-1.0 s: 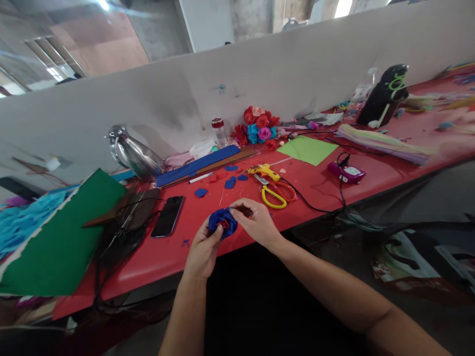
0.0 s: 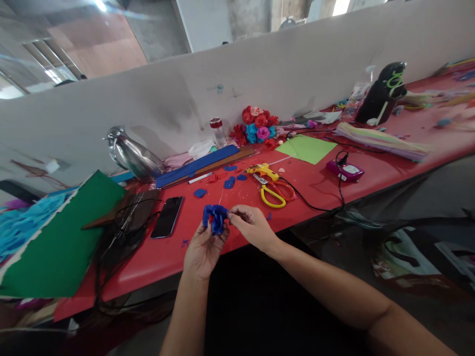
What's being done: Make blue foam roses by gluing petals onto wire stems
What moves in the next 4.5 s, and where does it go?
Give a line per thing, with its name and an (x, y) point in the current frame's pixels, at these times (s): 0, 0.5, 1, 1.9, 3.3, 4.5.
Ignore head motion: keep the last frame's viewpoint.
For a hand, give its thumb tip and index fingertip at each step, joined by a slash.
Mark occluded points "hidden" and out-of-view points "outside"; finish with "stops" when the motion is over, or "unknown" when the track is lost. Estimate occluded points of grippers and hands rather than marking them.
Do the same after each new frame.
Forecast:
blue foam rose with red center: (215, 218) (214, 214) (219, 212) (221, 201) (227, 200) (229, 204)
left hand: (214, 220)/(210, 214) (213, 221)/(213, 208) (205, 212)/(216, 209) (205, 199)/(219, 196) (219, 204)/(221, 197) (223, 206)/(223, 209)
right hand: (228, 216)/(228, 223) (241, 211)/(238, 212) (235, 214)/(235, 215) (232, 203)/(233, 204) (233, 202)/(235, 201) (233, 207)/(232, 199)

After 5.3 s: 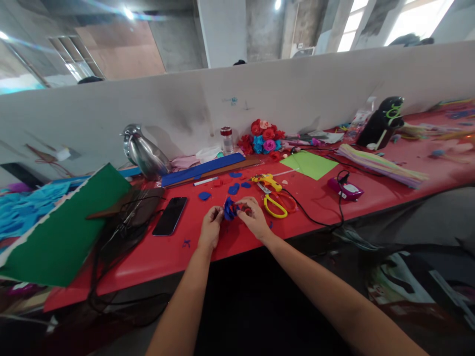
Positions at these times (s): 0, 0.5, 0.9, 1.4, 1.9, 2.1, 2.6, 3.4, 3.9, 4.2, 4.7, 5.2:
blue foam rose with red center: (230, 209) (232, 209) (231, 210) (230, 210) (228, 209) (228, 209) (228, 209) (217, 208) (219, 210) (220, 210) (221, 208) (221, 207)
left hand: (226, 209)/(224, 214) (229, 212)/(226, 209) (226, 211)/(224, 209) (226, 212)/(223, 211) (223, 211)/(221, 211) (222, 211)/(220, 211) (221, 212)/(220, 211) (219, 209)/(216, 206) (223, 213)/(219, 207) (223, 215)/(220, 207) (221, 213)/(217, 208) (220, 211)/(216, 209)
right hand: (237, 211)/(235, 205) (238, 208)/(236, 208) (235, 210)/(235, 211) (235, 212)/(234, 212) (231, 214)/(231, 211) (229, 213)/(230, 212) (230, 213)/(230, 213) (234, 209)/(232, 212) (230, 213)/(223, 213) (229, 214)/(224, 216) (223, 214)/(225, 215) (229, 212)/(228, 213)

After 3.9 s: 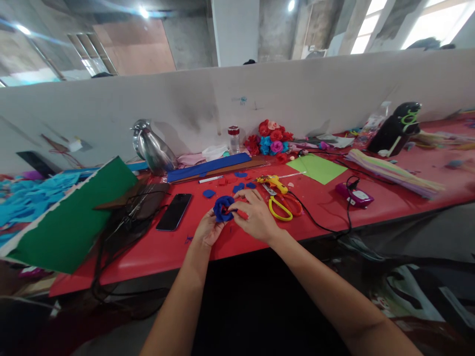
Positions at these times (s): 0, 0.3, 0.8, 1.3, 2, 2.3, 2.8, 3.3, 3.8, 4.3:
blue foam rose with red center: (223, 209) (224, 209) (225, 207) (225, 205) (225, 206) (225, 205) (218, 209) (222, 207) (224, 175) (229, 175)
left hand: (227, 212)/(223, 205) (227, 214)/(224, 206) (225, 212)/(222, 207) (224, 210)/(221, 207) (224, 210)/(220, 207) (224, 210)/(220, 207) (219, 207)/(215, 204) (224, 210)/(220, 202) (226, 184)/(221, 179) (230, 184)/(228, 177)
right hand: (235, 212)/(227, 212) (234, 213)/(228, 215) (228, 213)/(229, 214) (233, 211)/(232, 212) (231, 212)/(229, 213) (227, 213)/(227, 211) (247, 206)/(246, 207) (248, 211)/(253, 218) (242, 172)/(240, 178) (235, 170)/(233, 173)

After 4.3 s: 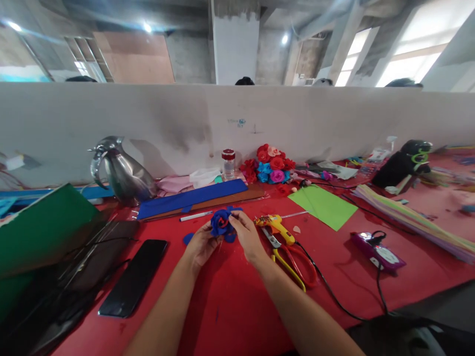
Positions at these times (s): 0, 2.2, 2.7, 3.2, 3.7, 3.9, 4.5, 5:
blue foam rose with red center: (222, 222) (255, 165) stops
left hand: (223, 232)/(220, 222) (219, 226)/(223, 222) (227, 231)/(232, 227) (228, 233)/(230, 235) (229, 231)/(229, 236) (219, 227)/(220, 232) (189, 225)/(189, 223) (224, 240)/(222, 243)
right hand: (230, 218)/(228, 220) (264, 165)/(261, 169) (226, 232)/(223, 236) (231, 233)/(226, 237) (230, 236)/(226, 240) (228, 237)/(225, 241) (219, 290)/(213, 297) (201, 300)/(212, 300)

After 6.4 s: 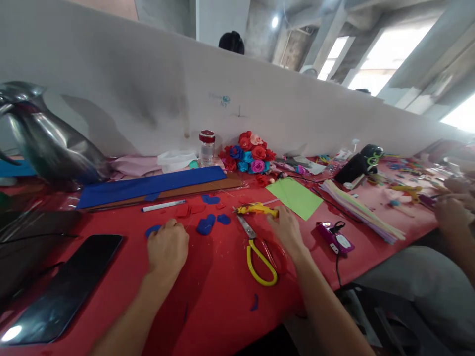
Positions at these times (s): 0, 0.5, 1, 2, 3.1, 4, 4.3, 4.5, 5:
yellow hot glue gun: (258, 209) (268, 206) stops
scissors with yellow and red handles: (259, 251) (258, 248) (251, 247) (196, 181) stops
thin wire stem: hidden hidden hidden hidden (214, 226) (205, 239) (210, 230) (211, 231) (200, 233)
left hand: (180, 231)/(182, 239) (179, 234)/(183, 239) (183, 236)/(187, 238) (183, 238)/(193, 232) (210, 243)/(210, 233) (210, 231)/(207, 232) (208, 251)/(207, 249) (202, 248)/(205, 249) (199, 226)/(204, 224)
right hand: (271, 215)/(271, 214) (262, 243)/(266, 237) (255, 255)/(253, 237) (213, 217)/(207, 216) (221, 208)/(222, 214) (205, 222)/(208, 228) (211, 217)/(215, 224) (211, 215)/(216, 224) (202, 221)/(202, 229)

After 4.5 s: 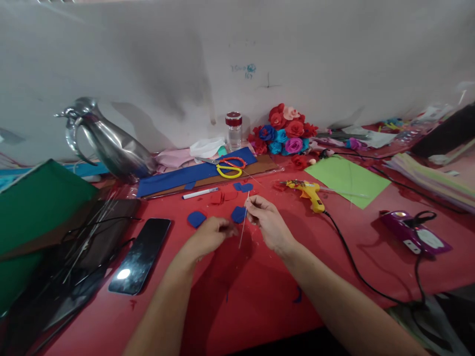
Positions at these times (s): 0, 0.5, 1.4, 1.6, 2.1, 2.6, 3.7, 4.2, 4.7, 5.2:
thin wire stem: (244, 220) (234, 221) (259, 202) (282, 195) (232, 203) (211, 202) (234, 210) (235, 209) (234, 209) (232, 204)
left hand: (237, 234)/(240, 235) (232, 212)/(236, 211) (218, 204)/(219, 215) (250, 238)/(251, 239) (238, 210)/(237, 217) (220, 208)/(219, 205) (239, 213)/(237, 211) (236, 212)/(237, 211) (234, 212)/(236, 212) (231, 211)/(232, 212)
right hand: (243, 202)/(249, 211) (235, 209)/(236, 215) (259, 199)/(261, 205) (281, 188)/(283, 195) (246, 204)/(241, 206) (259, 202)/(255, 199) (239, 207)/(239, 210) (242, 205)/(241, 210) (240, 207)/(238, 213) (249, 201)/(249, 208)

